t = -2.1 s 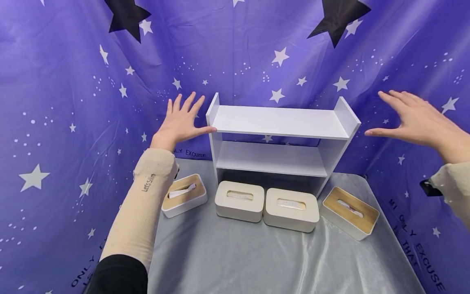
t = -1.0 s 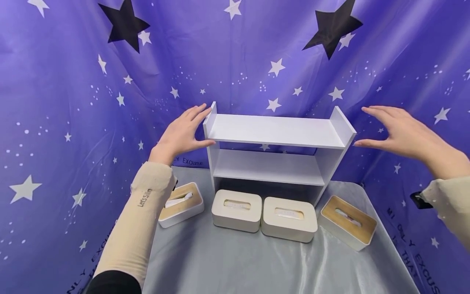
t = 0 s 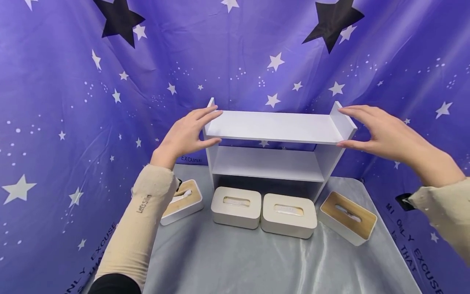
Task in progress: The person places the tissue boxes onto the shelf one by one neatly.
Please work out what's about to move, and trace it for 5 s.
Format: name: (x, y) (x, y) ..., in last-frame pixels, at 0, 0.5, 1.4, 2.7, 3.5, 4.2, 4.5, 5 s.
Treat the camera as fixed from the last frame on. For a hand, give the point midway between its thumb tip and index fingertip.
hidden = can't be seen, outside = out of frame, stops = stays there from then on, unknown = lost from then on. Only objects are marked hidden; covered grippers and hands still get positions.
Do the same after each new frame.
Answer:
left hand: (224, 126) (230, 129) (241, 141) (244, 156) (240, 163) (237, 173) (234, 178) (231, 181)
right hand: (343, 127) (330, 132) (314, 144) (294, 166) (281, 180) (276, 188) (274, 192) (273, 197)

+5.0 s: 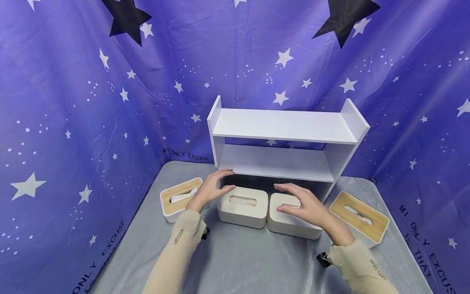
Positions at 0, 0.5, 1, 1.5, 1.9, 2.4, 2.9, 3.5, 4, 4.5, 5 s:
left hand: (238, 180) (235, 183) (236, 187) (235, 191) (234, 192) (228, 201) (225, 205) (223, 206) (222, 207) (222, 204) (222, 201)
right hand: (280, 198) (278, 203) (272, 208) (269, 216) (268, 223) (268, 221) (266, 220) (267, 217) (264, 217) (266, 216) (268, 212)

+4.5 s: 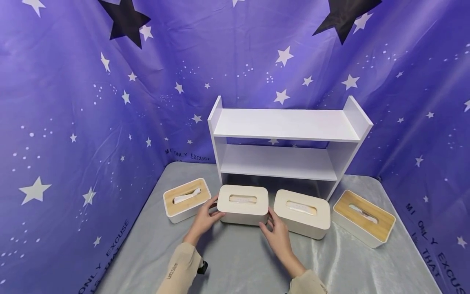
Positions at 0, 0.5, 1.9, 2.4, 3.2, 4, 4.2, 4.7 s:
cream tissue box: (243, 204) (243, 201) (249, 195) (253, 192) (255, 185) (255, 177) (255, 176) (254, 173)
left hand: (225, 205) (224, 202) (228, 197) (231, 194) (231, 188) (232, 179) (232, 178) (232, 174)
right hand: (268, 216) (270, 212) (279, 205) (284, 203) (288, 195) (288, 185) (287, 183) (286, 180)

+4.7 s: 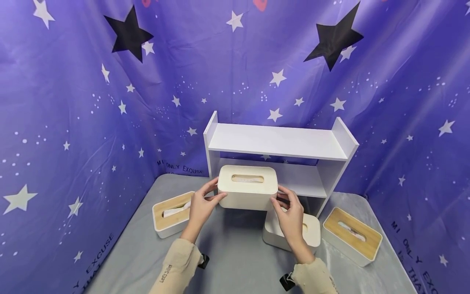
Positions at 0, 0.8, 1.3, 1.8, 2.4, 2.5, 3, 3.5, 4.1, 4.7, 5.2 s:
cream tissue box: (248, 185) (246, 179) (245, 177) (244, 175) (242, 172) (242, 171) (241, 169) stops
left hand: (225, 186) (224, 179) (224, 177) (223, 177) (219, 177) (218, 177) (217, 178) (218, 180) (220, 185) (229, 193) (238, 200)
right hand: (278, 193) (276, 185) (274, 182) (273, 182) (270, 183) (269, 184) (266, 184) (262, 184) (262, 188) (265, 196) (264, 204)

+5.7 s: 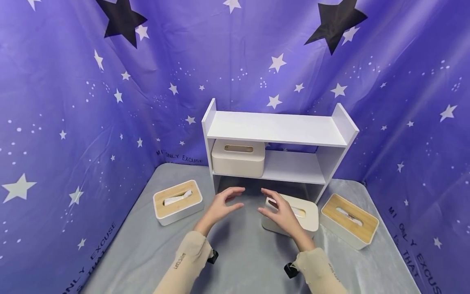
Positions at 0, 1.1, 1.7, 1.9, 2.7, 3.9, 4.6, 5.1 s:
left hand: (247, 198) (258, 204) (261, 206) (263, 206) (268, 207) (271, 210) stops
right hand: (264, 200) (270, 206) (275, 211) (280, 212) (307, 216) (319, 222) stops

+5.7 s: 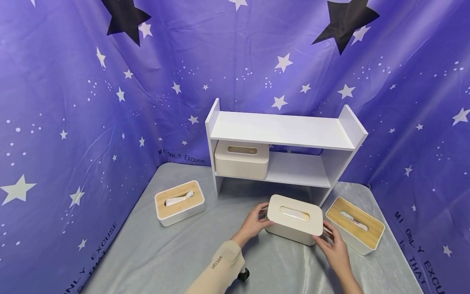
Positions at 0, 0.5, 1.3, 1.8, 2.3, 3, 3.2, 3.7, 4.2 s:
cream tissue box: (295, 218) (294, 219) (292, 219) (293, 215) (295, 214) (297, 211) (298, 210) stops
left hand: (275, 214) (275, 214) (273, 214) (273, 211) (275, 210) (276, 207) (276, 207) stops
right hand: (323, 228) (323, 229) (322, 228) (323, 224) (327, 224) (330, 221) (330, 221) (331, 219) (332, 217)

